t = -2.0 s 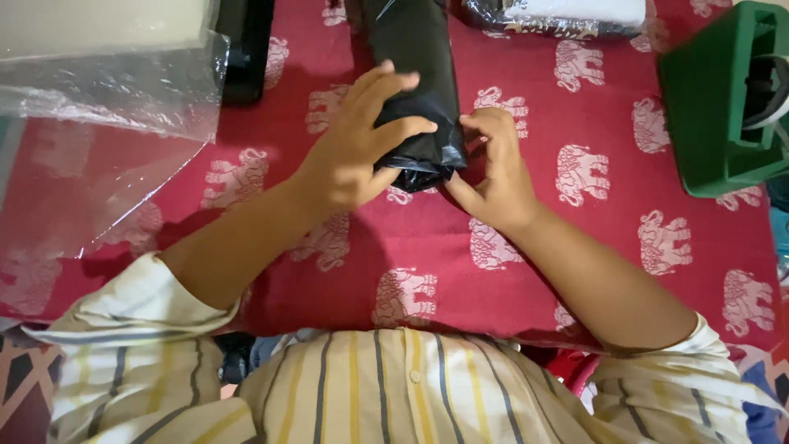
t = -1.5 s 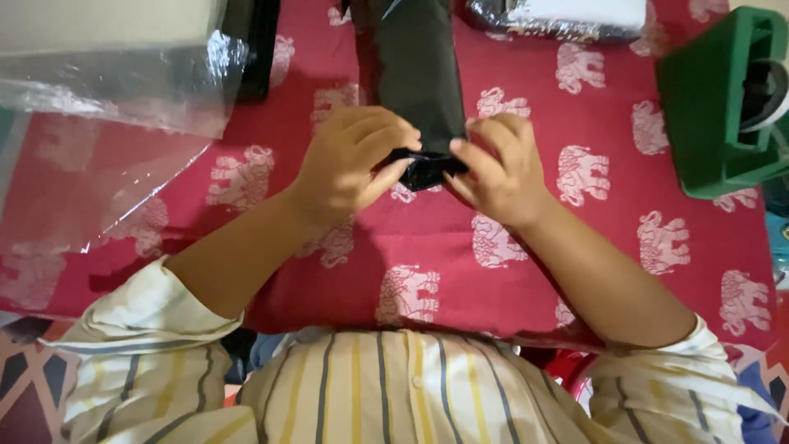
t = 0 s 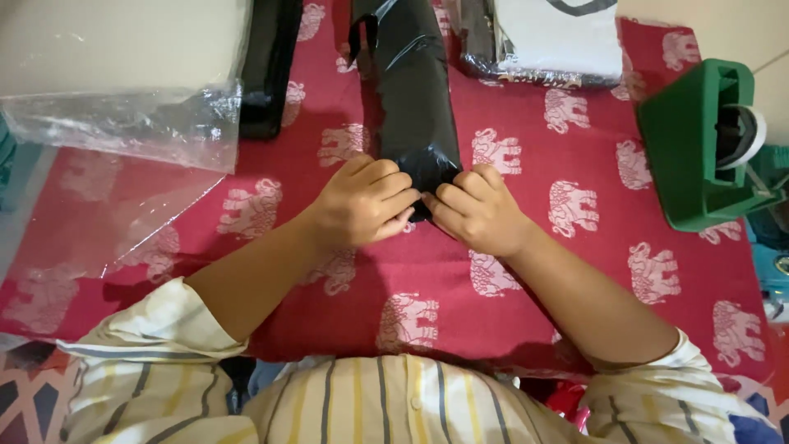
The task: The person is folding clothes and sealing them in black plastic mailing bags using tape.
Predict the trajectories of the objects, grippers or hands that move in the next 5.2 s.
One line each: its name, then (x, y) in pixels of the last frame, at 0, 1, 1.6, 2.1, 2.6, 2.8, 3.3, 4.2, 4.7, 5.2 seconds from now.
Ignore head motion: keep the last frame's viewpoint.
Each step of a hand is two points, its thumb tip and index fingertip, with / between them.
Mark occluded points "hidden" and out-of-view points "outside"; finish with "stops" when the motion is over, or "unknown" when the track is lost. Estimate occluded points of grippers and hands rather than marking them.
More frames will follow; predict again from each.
black plastic-wrapped parcel: (414, 105) (415, 101) (416, 112) (413, 110) (411, 112) (410, 112) (411, 109) (402, 116) (398, 111) (396, 103)
left hand: (416, 208)/(412, 197) (421, 163)/(419, 179) (413, 188)/(435, 187) (413, 194)/(427, 203) (414, 187)/(438, 189) (425, 205)/(451, 188) (406, 187)/(406, 191) (377, 179)/(368, 185) (397, 193)/(387, 198) (398, 155)/(393, 170)
right hand: (429, 209)/(429, 201) (428, 200)/(428, 197) (459, 194)/(450, 191) (446, 162)/(444, 168) (435, 165)/(450, 161) (431, 167)/(444, 160) (425, 195)/(429, 191) (418, 193)/(397, 188) (418, 196)/(408, 195) (413, 188)/(405, 187)

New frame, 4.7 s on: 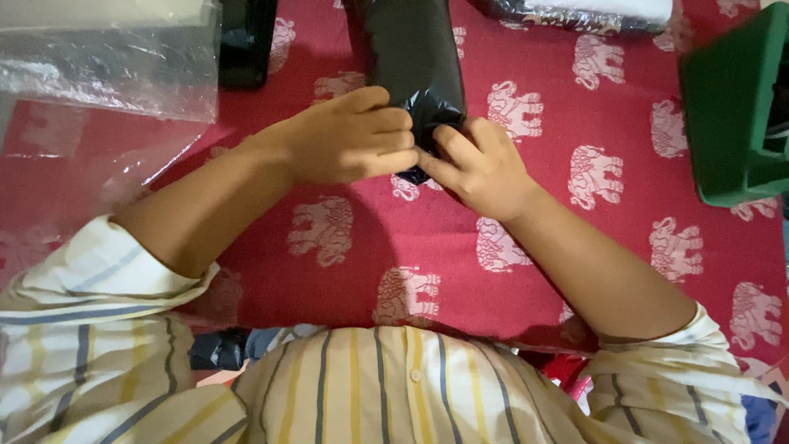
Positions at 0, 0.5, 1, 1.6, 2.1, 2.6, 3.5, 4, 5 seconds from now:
black plastic-wrapped parcel: (417, 59) (415, 50) (411, 34) outside outside (415, 32) (417, 67) stops
left hand: (411, 154)/(400, 158) (414, 110)/(407, 127) (406, 90)/(421, 97) (398, 74)/(411, 63) (400, 60)/(417, 61) (398, 130)/(425, 117) (412, 147)/(426, 144) (418, 160)/(427, 154) (409, 187)/(423, 160)
right hand: (433, 159)/(422, 157) (428, 149)/(419, 148) (438, 142)/(439, 146) (428, 110)/(410, 105) (423, 105)/(394, 95) (417, 165)/(406, 156) (425, 200)/(416, 192) (425, 202)/(413, 190) (435, 172)/(424, 165)

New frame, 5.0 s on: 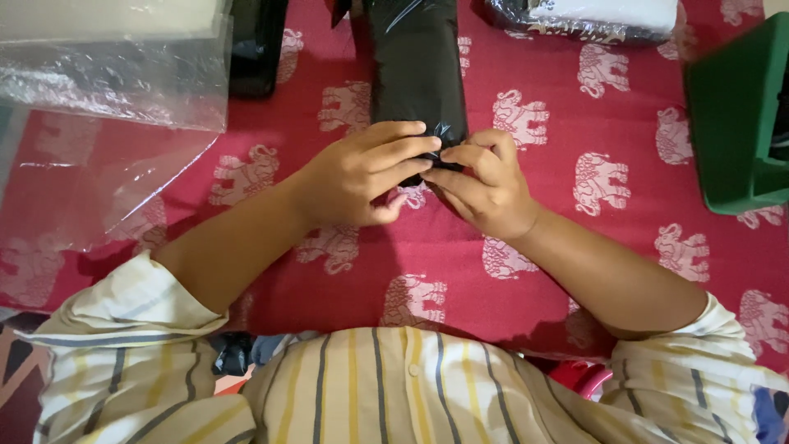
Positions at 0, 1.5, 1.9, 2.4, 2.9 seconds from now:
left hand: (414, 193)/(427, 167) (422, 174)/(416, 163) (417, 169)/(422, 156) (423, 179)/(426, 117) (417, 168)/(433, 112)
right hand: (439, 179)/(428, 171) (436, 170)/(429, 168) (436, 169)/(425, 156) (433, 165)/(457, 131) (433, 170)/(459, 128)

